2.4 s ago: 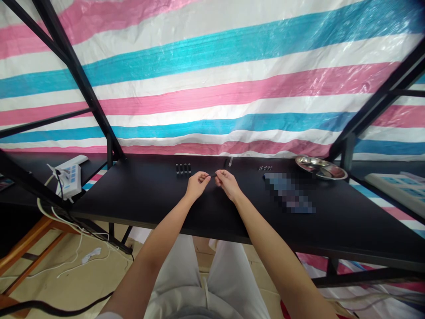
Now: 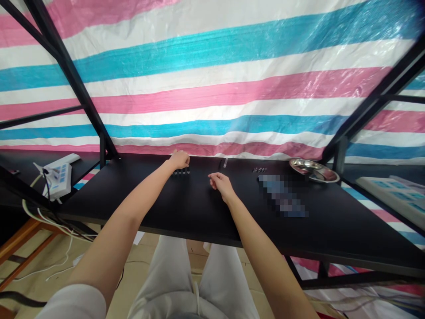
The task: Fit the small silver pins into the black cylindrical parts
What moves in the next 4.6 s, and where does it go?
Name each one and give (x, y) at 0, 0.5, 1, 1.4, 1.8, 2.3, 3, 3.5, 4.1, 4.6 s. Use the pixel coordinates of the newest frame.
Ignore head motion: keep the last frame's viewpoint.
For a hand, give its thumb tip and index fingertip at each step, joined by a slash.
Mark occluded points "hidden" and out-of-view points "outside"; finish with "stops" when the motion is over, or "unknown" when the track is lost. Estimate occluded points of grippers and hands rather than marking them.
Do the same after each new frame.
black cylindrical part: (220, 163) (220, 163) (220, 163) (220, 163) (220, 163) (218, 165) (207, 180) (201, 174) (204, 175) (205, 177)
small silver pin: (225, 163) (225, 163) (225, 163) (225, 163) (225, 163) (221, 165) (210, 181) (209, 174) stops
left hand: (187, 166)/(187, 166) (192, 166)/(192, 164) (209, 179)/(214, 177) (206, 181)/(210, 179) (207, 181)/(212, 179) (207, 181)/(212, 180) (206, 182)/(210, 177) (202, 175)/(202, 173) (205, 176)/(204, 175) (205, 179)/(206, 177)
right hand: (209, 174)/(209, 177) (210, 174)/(209, 177) (215, 179)/(212, 178) (223, 173)/(226, 171) (218, 167)/(224, 166) (218, 168)/(220, 170) (207, 184)/(209, 186) (210, 178)/(208, 177) (213, 177)/(210, 175) (208, 180)/(207, 175)

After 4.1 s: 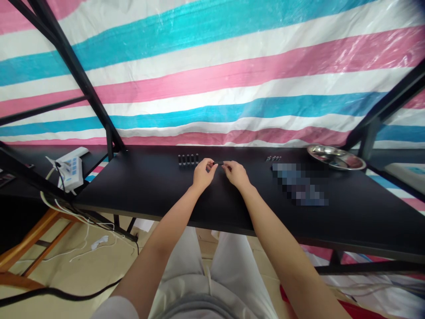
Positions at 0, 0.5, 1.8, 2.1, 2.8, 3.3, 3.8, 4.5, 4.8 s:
black cylindrical part: (215, 164) (216, 166) (204, 157) (203, 158) (203, 158) (203, 158) (203, 156) (207, 160) (210, 168)
small silver pin: (221, 164) (220, 166) (204, 162) (203, 162) (203, 162) (203, 162) (206, 165) (211, 169) (213, 171)
left hand: (216, 165)/(214, 164) (216, 169)/(217, 166) (196, 159)/(199, 161) (211, 171)/(213, 167) (215, 177)/(216, 171) (215, 177)/(216, 171) (208, 166)/(207, 151) (208, 161)/(209, 161) (211, 165)/(211, 167)
right hand: (224, 166)/(220, 164) (219, 170)/(218, 164) (203, 163)/(204, 162) (211, 166)/(210, 161) (217, 173)/(214, 167) unknown

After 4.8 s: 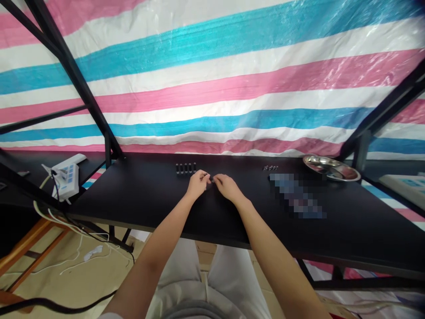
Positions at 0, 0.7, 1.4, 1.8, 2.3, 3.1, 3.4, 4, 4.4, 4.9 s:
black cylindrical part: (208, 178) (206, 174) (204, 173) (209, 179) (227, 167) (229, 163) stops
small silver pin: (211, 181) (212, 174) (214, 175) (212, 179) hidden hidden (232, 162) stops
left hand: (208, 176)/(209, 178) (205, 169)/(203, 176) (208, 173)/(204, 174) (210, 173)/(209, 179) (209, 179)/(211, 182) (212, 182)/(214, 185) (211, 181)/(213, 185) (211, 181)/(213, 184) (208, 179)/(209, 178) (201, 178)/(193, 162)
right hand: (214, 179)/(211, 182) (214, 176)/(215, 176) (214, 180)/(213, 179) (210, 183)/(211, 186) (226, 169)/(227, 171) (229, 164)/(229, 164) (230, 165)/(230, 164) (231, 164)/(231, 165) (229, 165)/(231, 165) (242, 157)/(244, 159)

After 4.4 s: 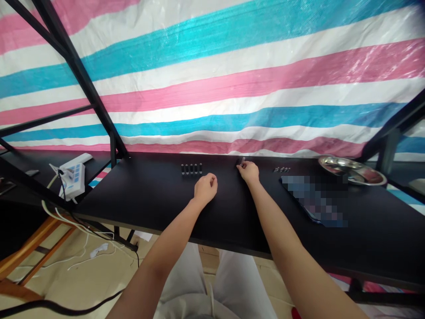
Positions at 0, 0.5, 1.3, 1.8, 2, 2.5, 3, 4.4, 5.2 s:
black cylindrical part: (201, 168) (201, 167) (208, 176) (209, 174) (214, 178) (216, 177) hidden (211, 177) (213, 178)
small silver pin: (201, 173) (205, 175) (211, 179) (214, 176) (217, 180) (221, 176) (219, 178) (241, 170) (241, 164)
left hand: (215, 180)/(217, 180) (208, 179)/(199, 162) (208, 177)/(208, 175) (210, 174)/(210, 173) (213, 173)/(211, 173) (217, 176)/(215, 175) unknown
right hand: (238, 166)/(239, 166) (253, 158)/(254, 160) (247, 158)/(245, 162) (219, 172)/(215, 175) (220, 171)/(219, 174) (223, 172)/(224, 175) (221, 173)/(221, 175) (242, 173)/(241, 171) (241, 167)/(241, 167)

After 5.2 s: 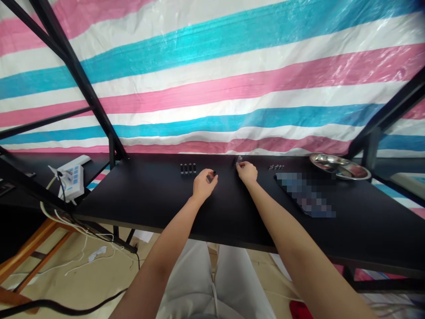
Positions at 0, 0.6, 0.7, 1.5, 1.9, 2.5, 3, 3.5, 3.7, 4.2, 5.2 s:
black cylindrical part: (212, 175) (211, 174) (214, 176) (236, 164) (237, 165) (238, 164) hidden hidden hidden hidden hidden
black cylindrical part: (195, 167) (195, 167) (195, 167) (195, 167) (195, 167) (195, 167) (195, 167) (198, 167) (205, 171) (218, 171) (212, 175)
small silver pin: (195, 172) (195, 172) (195, 172) (195, 172) (195, 172) (195, 172) hidden hidden hidden (223, 173) (218, 176)
left hand: (216, 177)/(215, 174) (216, 177)/(214, 175) (218, 179)/(216, 178) (237, 167)/(235, 167) (237, 166)/(235, 168) (231, 175)/(229, 170) (202, 173)/(195, 162) (199, 172)/(201, 167) (204, 173)/(207, 171) (221, 177)/(220, 170) (211, 168)/(210, 179)
right hand: (238, 166)/(238, 166) (238, 168)/(239, 166) (239, 170)/(242, 165) (241, 174)/(241, 175) (240, 174)/(240, 176) (240, 173)/(239, 175) (235, 172)/(234, 175) (230, 174)/(230, 177) (229, 174)/(228, 177) (226, 170)/(224, 171) (222, 176)/(219, 177)

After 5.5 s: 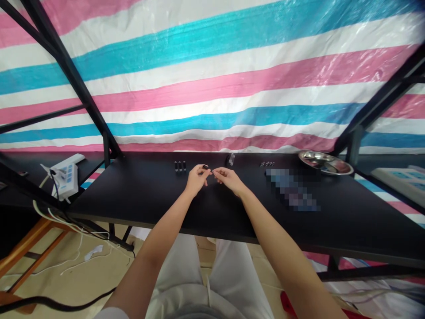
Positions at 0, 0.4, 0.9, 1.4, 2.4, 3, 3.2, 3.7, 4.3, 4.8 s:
black cylindrical part: (206, 167) (201, 169) (209, 172) (212, 172) (227, 164) (227, 162) (227, 162) (227, 162) hidden hidden
small silver pin: (212, 172) (219, 167) (234, 167) (231, 162) stops
black cylindrical part with silver pin: (185, 166) (185, 166) (185, 166) (185, 166) (185, 166) (185, 166) (185, 166) (184, 165) (210, 178) (214, 170)
left hand: (210, 168)/(207, 169) (206, 167)/(203, 169) (211, 176)/(210, 175) (214, 175)/(213, 174) (229, 166)/(225, 165) (221, 174)/(221, 172) (210, 177)/(211, 168) (192, 170)/(191, 159) (206, 175)/(207, 174) (211, 171)/(211, 165)
right hand: (213, 173)/(212, 174) (222, 173)/(221, 173) (235, 169)/(234, 168) (232, 166)/(232, 166) (233, 167)/(233, 167) (234, 167)/(237, 165) (233, 167)/(235, 166) (230, 167)/(230, 167) (217, 170)/(217, 173) (217, 166)/(219, 179)

